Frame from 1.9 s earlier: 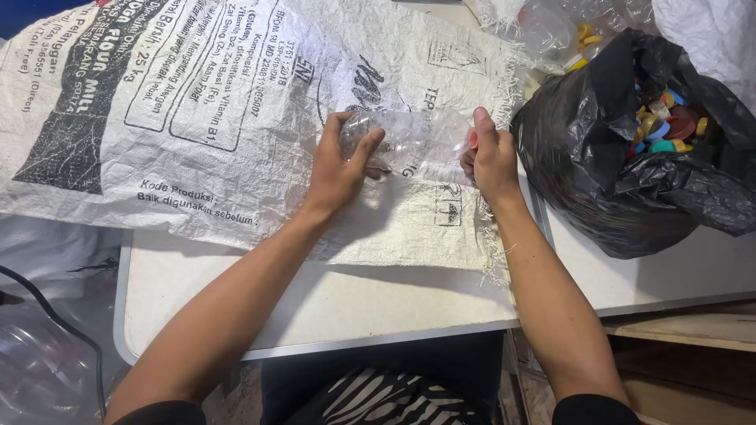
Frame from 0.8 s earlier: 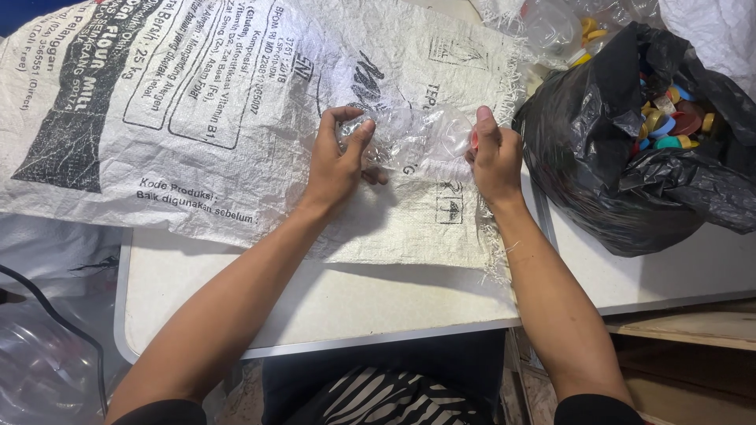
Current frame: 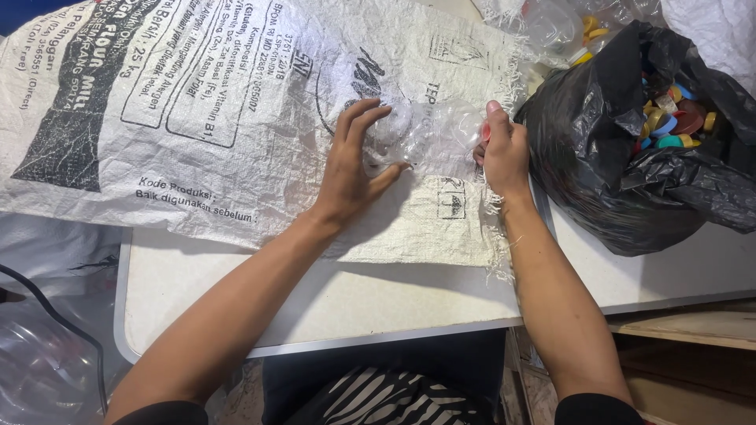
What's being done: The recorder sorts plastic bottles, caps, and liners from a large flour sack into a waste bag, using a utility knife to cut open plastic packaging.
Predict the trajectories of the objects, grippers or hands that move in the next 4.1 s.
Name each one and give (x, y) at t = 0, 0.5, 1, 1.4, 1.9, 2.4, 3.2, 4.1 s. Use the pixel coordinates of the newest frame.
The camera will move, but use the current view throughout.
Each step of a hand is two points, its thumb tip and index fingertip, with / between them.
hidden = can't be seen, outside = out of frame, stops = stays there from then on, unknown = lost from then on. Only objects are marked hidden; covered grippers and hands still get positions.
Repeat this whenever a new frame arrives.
left hand: (407, 170)/(387, 110) (413, 171)/(384, 117) (412, 169)/(379, 122) (411, 166)/(380, 129) (414, 173)/(380, 121) (415, 176)/(382, 122) (413, 174)/(382, 123) (397, 151)/(380, 140)

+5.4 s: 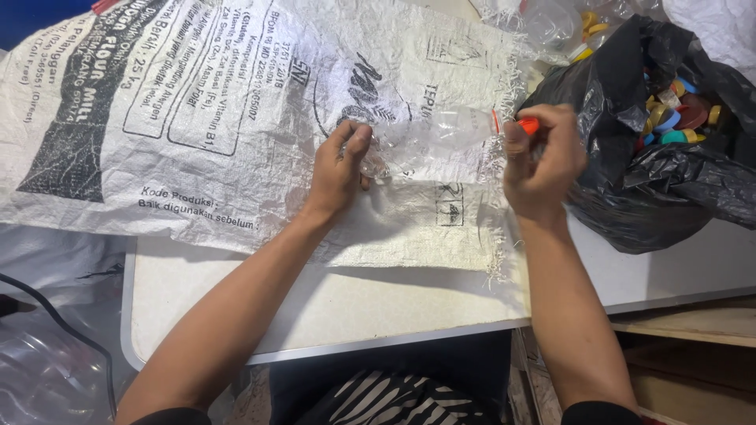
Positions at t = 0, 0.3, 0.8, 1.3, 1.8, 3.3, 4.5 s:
crinkled clear plastic bottle: (425, 142) (430, 144) (432, 143) (425, 135) (513, 108) (428, 160) hidden
red bottle cap: (527, 124) (644, 104) (642, 117) (639, 129) stops
left hand: (363, 129)/(372, 146) (370, 133)/(377, 147) (372, 132)/(375, 146) (405, 159)/(382, 122) (367, 133)/(364, 133) (404, 171)/(401, 162) (398, 167)/(395, 160)
right hand: (510, 122)/(526, 118) (615, 124)/(646, 108) (570, 128)/(594, 112) (488, 110)/(478, 109) (507, 130)/(546, 110) (434, 173)/(440, 148) (467, 179)/(437, 166)

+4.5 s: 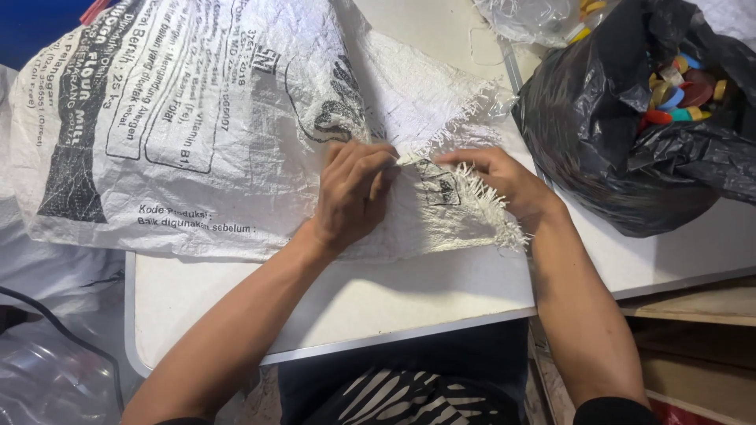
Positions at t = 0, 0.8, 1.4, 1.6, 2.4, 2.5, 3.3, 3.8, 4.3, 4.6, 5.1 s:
left hand: (392, 167)/(388, 160) (413, 187)/(418, 172) (417, 186)/(415, 141) (412, 191)/(417, 150) (411, 190)/(402, 169) (410, 188)/(401, 168) (391, 188)/(387, 177) (391, 184)/(386, 174) (297, 143)/(306, 139) (327, 156)/(331, 142) (423, 203)/(418, 188)
right hand: (465, 176)/(436, 161) (439, 173)/(422, 166) (452, 139)/(447, 99) (434, 146)/(441, 105) (414, 156)/(421, 135) (421, 150)/(427, 137) (414, 170)/(428, 118) (489, 113)/(521, 70) (485, 112)/(509, 74) (453, 164)/(451, 129) (444, 144)/(434, 127)

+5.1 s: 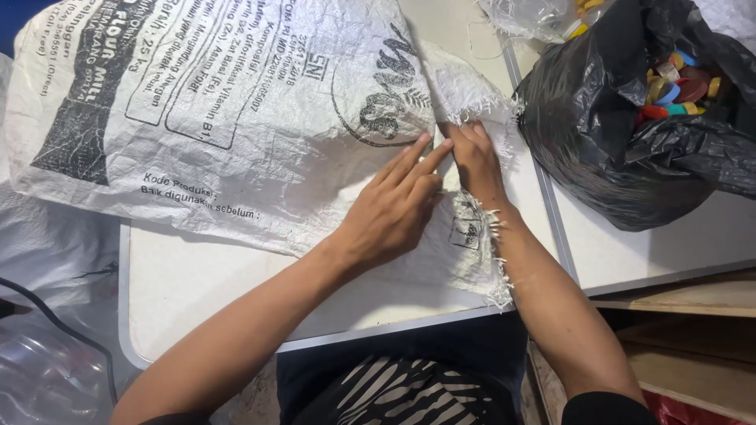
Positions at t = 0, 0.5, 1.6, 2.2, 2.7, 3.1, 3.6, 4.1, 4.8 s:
frosted plastic bottle with white neck: hidden hidden (546, 10) (546, 10) outside (564, 8) outside (434, 136) (406, 145)
yellow bottle cap: hidden hidden hidden (587, 30) (581, 28) (575, 43) (565, 69) (548, 110) (491, 138)
left hand: (437, 196)/(432, 182) (431, 196)/(433, 181) (431, 196)/(434, 175) (436, 205)/(434, 183) (434, 200)/(428, 177) (434, 196)/(430, 175) (438, 200)/(426, 174) (433, 200)/(354, 113) (403, 175)/(369, 117)
right hand: (451, 142)/(442, 125) (453, 166)/(442, 151) (445, 165)/(461, 86) (474, 116)/(475, 90) (569, 10)/outside (551, 46)/outside outside (496, 107)/(495, 94) (496, 114)/(480, 148)

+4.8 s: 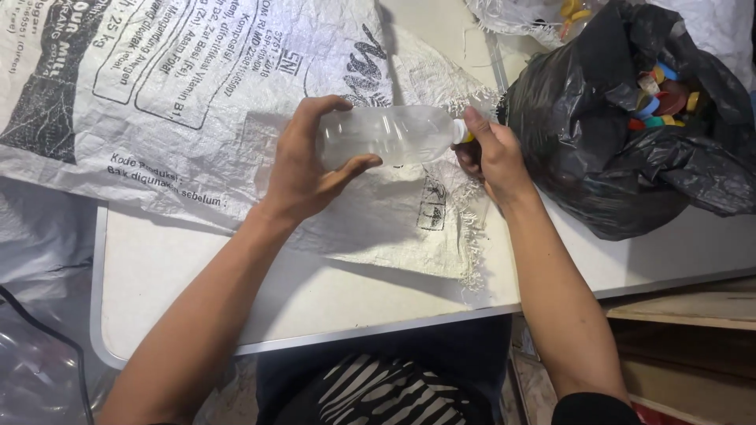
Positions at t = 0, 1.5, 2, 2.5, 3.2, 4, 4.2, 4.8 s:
frosted plastic bottle with white neck: (384, 136) (371, 112) (374, 117) (376, 116) (376, 117) (375, 109) (375, 96) (377, 102)
yellow bottle cap: (468, 131) (462, 109) (464, 115) (466, 113) (464, 125) (462, 114) (510, 90) (590, 92)
left hand: (379, 165)/(345, 106) (329, 92)/(319, 88) (334, 95)/(323, 91) (332, 93)/(323, 91) (335, 92)/(324, 90) (320, 88)/(318, 87) (303, 79)/(316, 83) (303, 84)/(319, 88)
right hand: (473, 108)/(460, 142) (457, 130)/(465, 101) (469, 116)/(458, 101) (460, 126)/(464, 100) (458, 136)/(465, 131) (450, 129)/(470, 117) (491, 106)/(518, 94) (545, 63)/(562, 37)

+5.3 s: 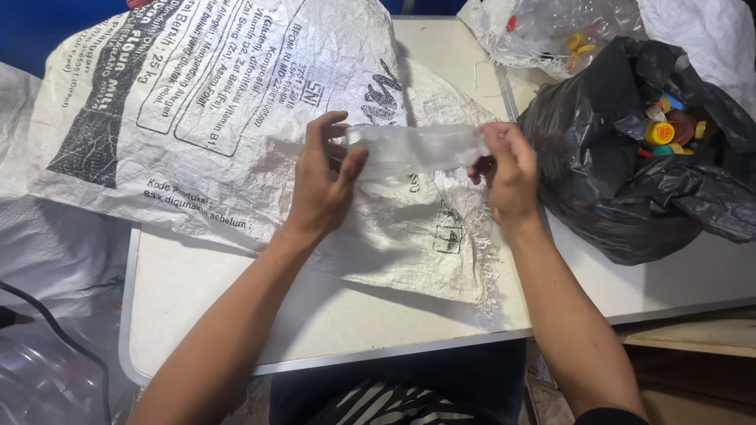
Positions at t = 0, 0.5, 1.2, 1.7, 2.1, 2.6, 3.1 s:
frosted plastic bottle with white neck: (416, 150) (466, 82) (456, 158) (433, 173) hidden hidden hidden
white printed flour sack: (256, 128) (258, 129) (255, 130) (257, 132) (257, 141) (270, 146) (272, 146)
left hand: (364, 151)/(345, 117) (408, 209)/(394, 176) (306, 147)/(317, 160) (371, 181)/(365, 180) (415, 210)/(407, 201) (425, 215)/(417, 205) (422, 213)/(416, 204)
right hand: (483, 132)/(473, 135) (540, 123)/(537, 117) (545, 125)/(523, 129) (461, 155)/(454, 156) (432, 181)/(434, 166) (426, 191)/(412, 181) (415, 208)/(406, 187)

